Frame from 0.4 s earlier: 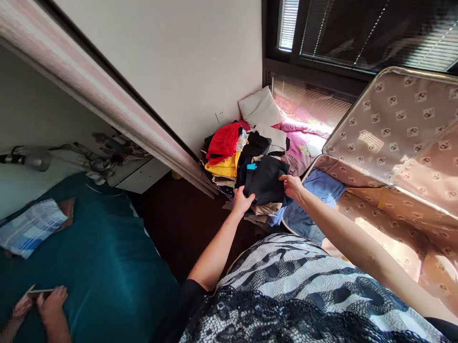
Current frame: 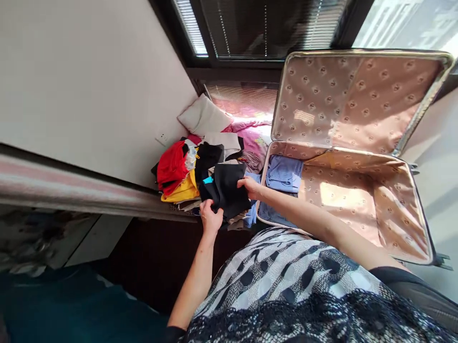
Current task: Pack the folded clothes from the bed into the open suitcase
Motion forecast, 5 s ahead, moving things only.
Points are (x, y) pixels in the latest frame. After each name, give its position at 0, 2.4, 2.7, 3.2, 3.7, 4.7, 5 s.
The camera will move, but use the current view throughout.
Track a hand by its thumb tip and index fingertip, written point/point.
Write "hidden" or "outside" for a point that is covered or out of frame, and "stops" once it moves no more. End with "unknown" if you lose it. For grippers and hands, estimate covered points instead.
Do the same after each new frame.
black garment with teal tag: (229, 190) (324, 180) stops
tan suitcase strap with buckle: hidden (332, 220) (325, 224) (323, 222) (330, 227) (323, 236) (324, 234)
left hand: (219, 208)/(216, 202) (276, 209)/(278, 208) (305, 218)/(308, 218) (318, 216)/(319, 215) (329, 227)/(329, 232) (315, 238)/(317, 237) (317, 238)/(320, 237)
right hand: (232, 186)/(234, 182) (332, 219)/(340, 221) (328, 233)/(328, 226) (329, 226)/(325, 231) (328, 230)/(325, 233) (330, 241)/(328, 244) (332, 240)/(329, 241)

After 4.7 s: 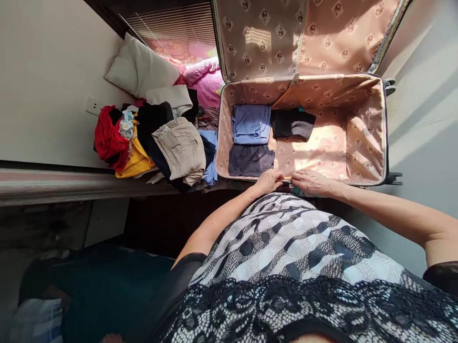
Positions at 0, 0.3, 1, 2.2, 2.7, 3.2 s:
left hand: (281, 183)/(282, 182) (282, 183)/(284, 182) (282, 182)/(284, 182) (252, 171)/(255, 172) (204, 177)/(205, 176) (180, 179)/(182, 177)
right hand: (294, 183)/(293, 186) (295, 181)/(293, 183) (298, 182)/(296, 182) (293, 163)/(283, 162) (200, 141)/(203, 137) (175, 138)/(178, 131)

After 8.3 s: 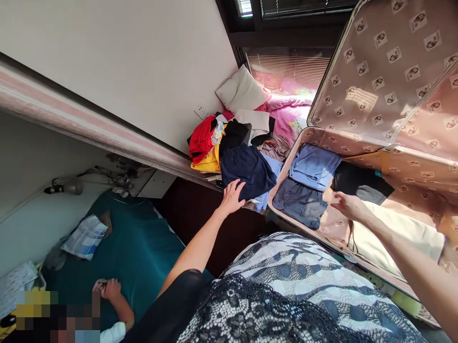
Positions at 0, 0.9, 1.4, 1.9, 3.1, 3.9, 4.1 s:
folded navy garment: (248, 171) (238, 159) (424, 185) (413, 216) (417, 209) (403, 213) (410, 216)
left hand: (240, 199)/(245, 183) (215, 163)/(223, 154) (357, 152)/(373, 150) (358, 216)/(374, 219) (387, 188)/(374, 177) (357, 225)/(366, 217) (329, 212)/(337, 207)

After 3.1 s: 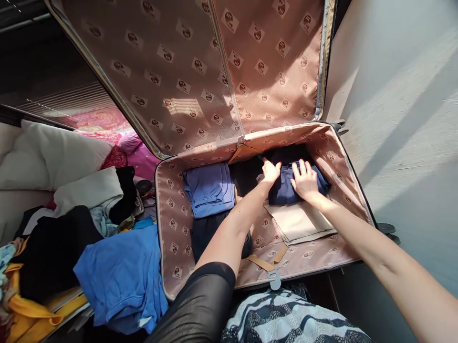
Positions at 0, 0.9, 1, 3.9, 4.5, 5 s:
folded navy garment: (295, 183) (294, 185) (296, 190) (290, 191) stops
left hand: (277, 164)/(266, 159) (270, 232)/(272, 216) (231, 260)/(236, 243) unknown
right hand: (293, 179)/(293, 164) (292, 179)/(298, 172) (284, 181)/(289, 175) (276, 240)/(265, 225) (149, 244)/(144, 227) (145, 253)/(141, 248)

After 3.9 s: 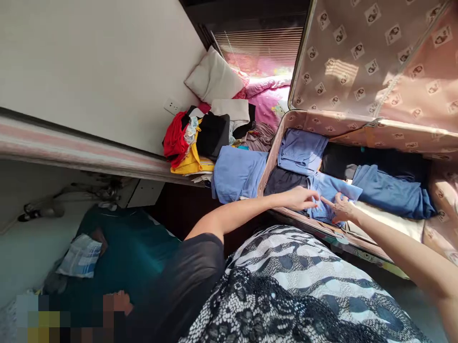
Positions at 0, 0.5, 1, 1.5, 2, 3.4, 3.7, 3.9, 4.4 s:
folded periwinkle blue garment: (238, 173) (238, 173) (239, 174) (239, 179) (309, 163) (302, 154) (305, 149) stops
right hand: (332, 220)/(325, 205) (255, 159)/(254, 148) (251, 163)/(248, 159) (259, 175)/(252, 168) (326, 157)/(335, 150) (307, 159)/(312, 153) unknown

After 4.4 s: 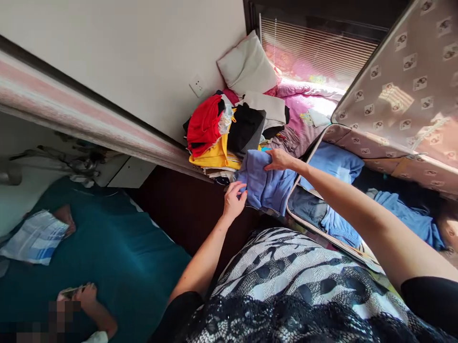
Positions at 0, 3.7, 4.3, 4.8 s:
folded blue shirt: (267, 181) (329, 198) (326, 190) (322, 200)
left hand: (244, 191)/(245, 186) (308, 203)/(307, 198) (311, 184)/(311, 175) (255, 176)/(257, 162)

